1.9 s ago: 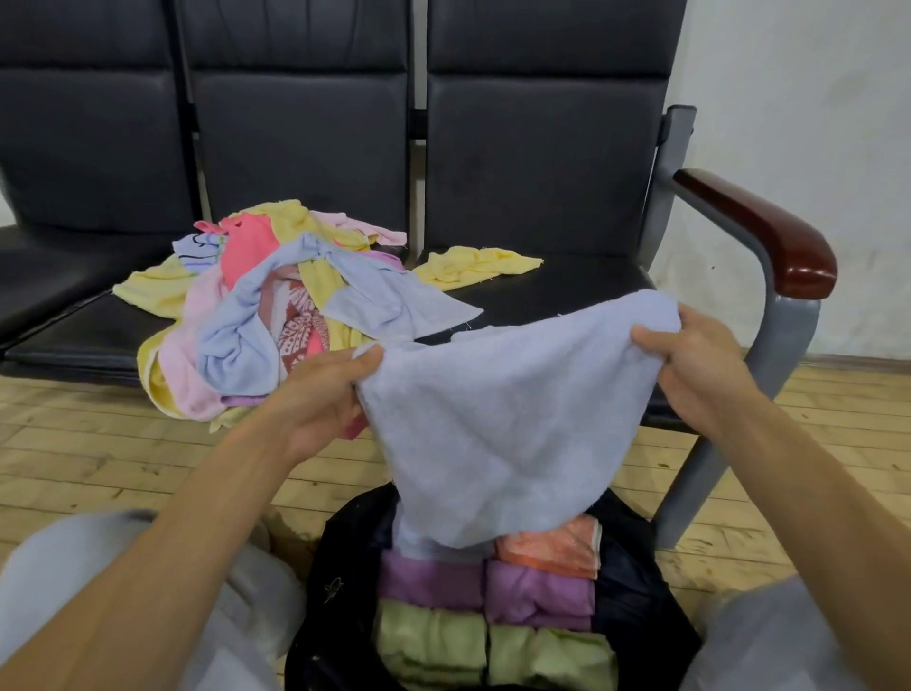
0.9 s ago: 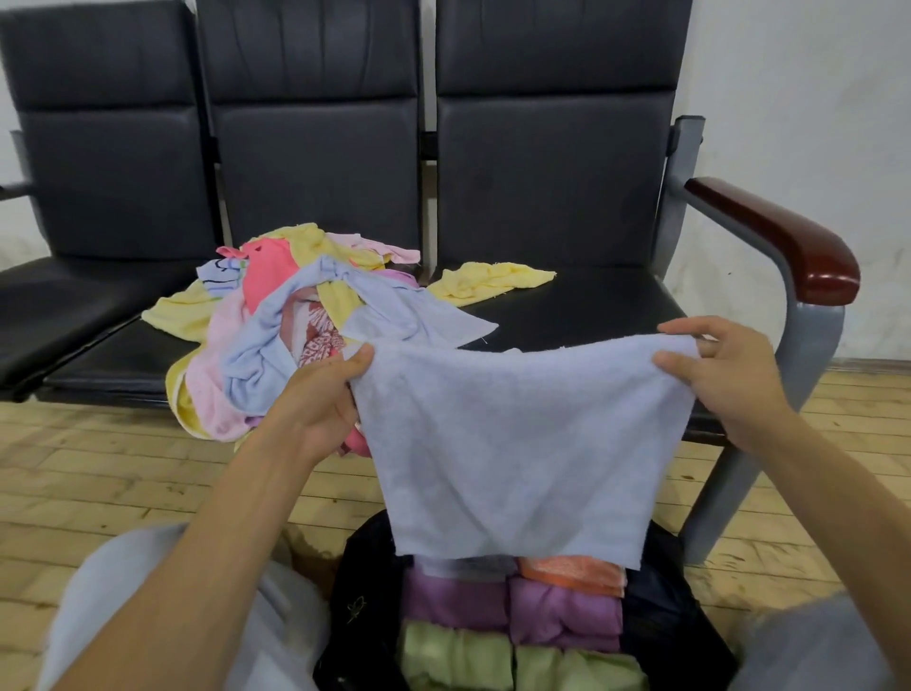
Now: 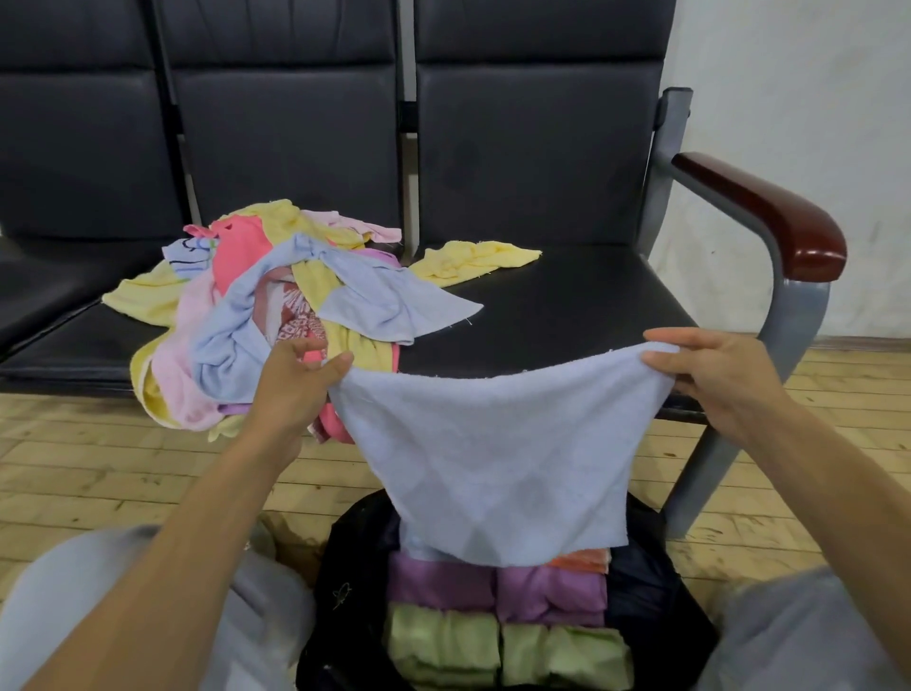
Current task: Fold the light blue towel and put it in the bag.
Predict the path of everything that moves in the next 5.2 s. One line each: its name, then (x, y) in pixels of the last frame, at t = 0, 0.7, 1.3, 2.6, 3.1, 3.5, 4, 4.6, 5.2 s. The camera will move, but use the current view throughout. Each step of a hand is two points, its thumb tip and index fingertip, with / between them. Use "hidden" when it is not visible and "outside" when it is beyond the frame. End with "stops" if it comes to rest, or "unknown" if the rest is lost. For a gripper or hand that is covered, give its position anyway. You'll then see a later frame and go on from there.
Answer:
light blue towel with green, purple and black stripes: (505, 453) (495, 433) (494, 438) (552, 358) (536, 311) (541, 331) (538, 327) (524, 336) (529, 332)
left hand: (349, 350)/(335, 347) (343, 342)/(341, 348) (344, 332)/(336, 313) (441, 225)/(442, 230) (436, 239)/(436, 245) (446, 305)/(442, 313) (571, 351)/(574, 330) (608, 302)/(602, 312) (592, 287)/(597, 304)
right hand: (642, 352)/(644, 333) (648, 326)/(656, 331) (648, 326)/(654, 320) (685, 230)/(669, 238) (675, 241)/(662, 246) (683, 307)/(671, 314) (663, 345)/(648, 332) (684, 296)/(687, 276) (677, 337)/(679, 348)

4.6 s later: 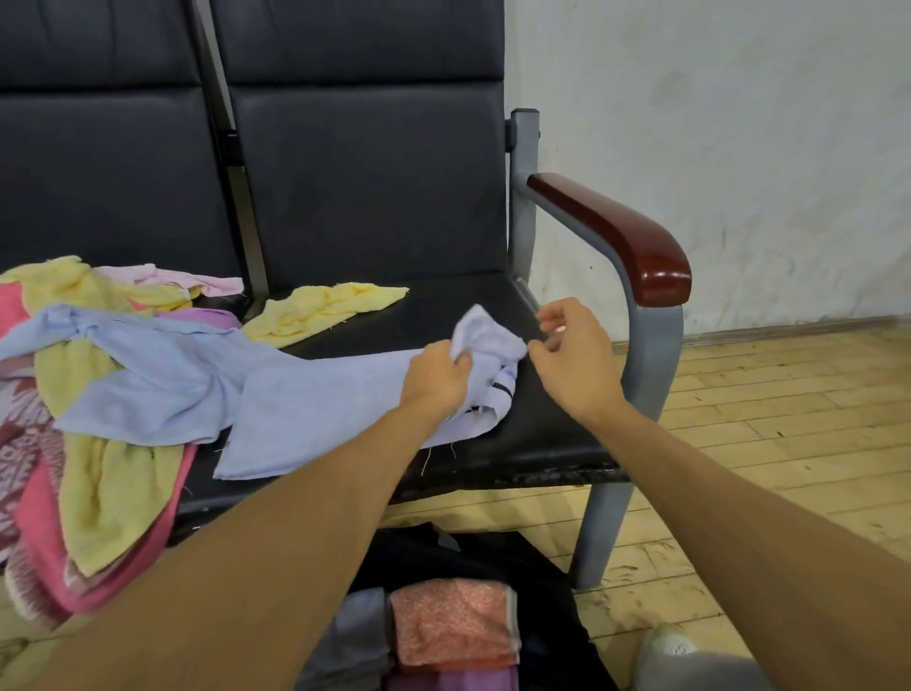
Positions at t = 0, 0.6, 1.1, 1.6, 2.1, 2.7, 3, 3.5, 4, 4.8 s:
light blue towel with green, purple and black stripes: (370, 403) (368, 401) (409, 402) (385, 424) (370, 441) (393, 451) (381, 462) (383, 454) (436, 469) (269, 497)
left hand: (462, 349)/(461, 360) (438, 336)/(447, 354) (374, 391)/(381, 379) (260, 452)/(245, 441) (233, 429)/(237, 418) (276, 435)/(255, 451) (264, 448)/(270, 447) (319, 334)/(325, 346) (455, 380)/(458, 382) (261, 451)/(298, 460)
right hand: (539, 336)/(539, 312) (542, 381)/(545, 394) (559, 360)/(560, 382) (531, 425)/(546, 422) (518, 391)/(525, 402) (541, 406)/(558, 399) (522, 402)/(534, 408) (485, 408)/(494, 405) (480, 391)/(471, 410) (320, 406)/(323, 403)

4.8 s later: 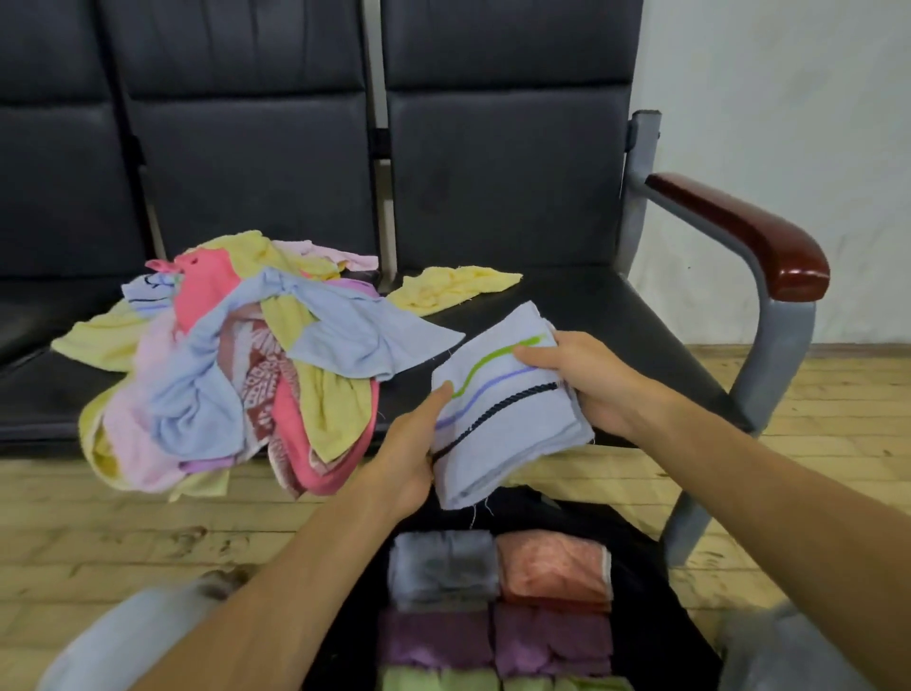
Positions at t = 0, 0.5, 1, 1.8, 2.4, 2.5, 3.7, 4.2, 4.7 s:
light blue towel with green, purple and black stripes: (505, 406) (494, 462) (505, 464) (501, 492) (468, 557) (461, 578) (423, 641) stops
left hand: (458, 385)/(476, 398) (449, 429)/(459, 430) (429, 436)/(445, 432) (451, 479)/(451, 431) (424, 546)/(432, 545) (421, 581)/(428, 577) (418, 543)/(425, 547) (266, 399)/(281, 378) (277, 366)/(282, 356)
right hand: (512, 354)/(504, 355) (544, 420)/(527, 415) (560, 439)/(539, 418) (547, 483)/(540, 466) (504, 539)/(511, 544) (500, 572)/(505, 563) (499, 521)/(484, 524) (379, 386)/(378, 377) (386, 356)/(391, 372)

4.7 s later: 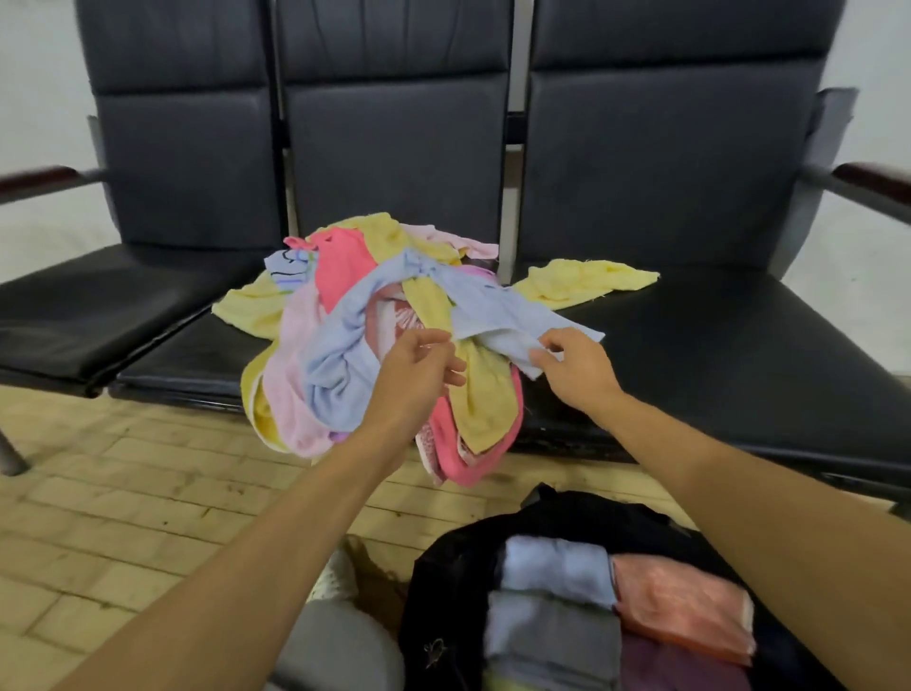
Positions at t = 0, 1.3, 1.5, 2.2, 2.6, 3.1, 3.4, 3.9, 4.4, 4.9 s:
plain light blue towel with a small label: (434, 292) (532, 379) (513, 381) (491, 402) (514, 426) (536, 462) (558, 464) (639, 561) (688, 590) (663, 549)
left hand: (445, 349)/(450, 339) (535, 381)/(532, 371) (545, 406)/(558, 394) (506, 441)/(522, 432) (523, 470)/(526, 454) (497, 460)/(508, 452) (511, 419)/(506, 439) (569, 407)/(557, 439) (556, 384)/(549, 411) (513, 387)/(508, 390)
right hand: (536, 349)/(541, 367) (677, 419)/(673, 426) (623, 388)/(615, 379) (582, 399)/(587, 426) (583, 439)/(597, 437) (642, 417)/(646, 424) (664, 448)/(650, 417) (771, 516)/(783, 523) (816, 498)/(819, 499) (904, 436)/(857, 416)

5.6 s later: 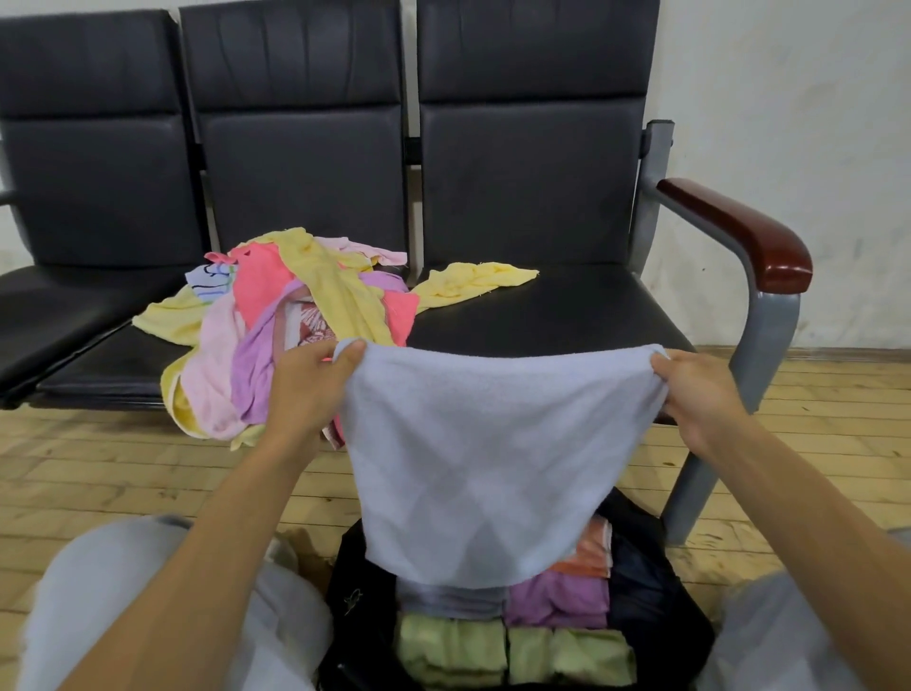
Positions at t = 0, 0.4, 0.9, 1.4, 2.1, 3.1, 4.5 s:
plain light blue towel with a small label: (491, 456) (503, 464) (506, 453) (501, 462) (502, 451) (533, 353) (529, 366)
left hand: (359, 340)/(363, 354) (358, 346)/(360, 353) (379, 365)/(375, 337) (360, 348)/(365, 349) (362, 356)/(363, 344) (419, 259)/(418, 265) (421, 367)/(411, 378)
right hand: (654, 353)/(647, 349) (663, 345)/(648, 340) (639, 379)/(640, 348) (643, 366)/(638, 371) (655, 365)/(648, 360) (650, 249)/(647, 254) (643, 362)/(659, 370)

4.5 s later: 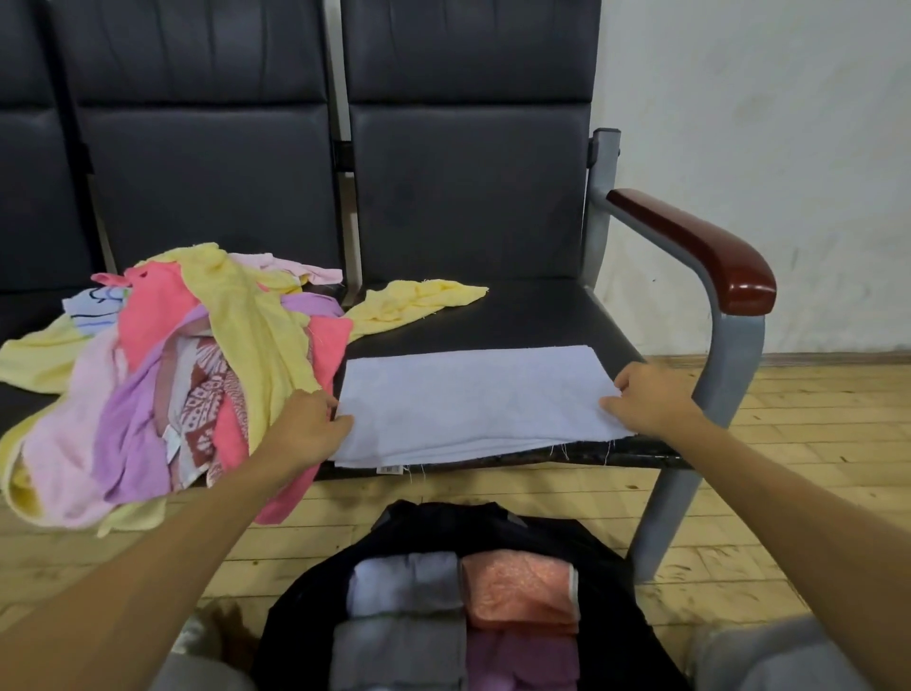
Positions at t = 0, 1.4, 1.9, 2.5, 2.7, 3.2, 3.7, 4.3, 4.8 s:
plain light blue towel with a small label: (477, 406) (516, 423) (523, 423) (494, 414) (478, 410) (452, 466) (470, 477) (490, 470) (491, 497)
left hand: (347, 414)/(336, 427) (500, 350)/(507, 360) (497, 395)/(512, 380) (432, 432)/(435, 415) (416, 403)/(394, 402) (373, 430)/(383, 428) (374, 451)/(397, 438) (384, 437)/(397, 451) (425, 491)/(433, 477)
right hand: (604, 396)/(623, 405) (574, 409)/(565, 410) (573, 367)/(559, 398) (506, 356)/(510, 338) (490, 341)/(482, 340) (500, 434)/(478, 419) (539, 456)/(505, 427) (568, 388)/(546, 426) (547, 499)/(534, 483)

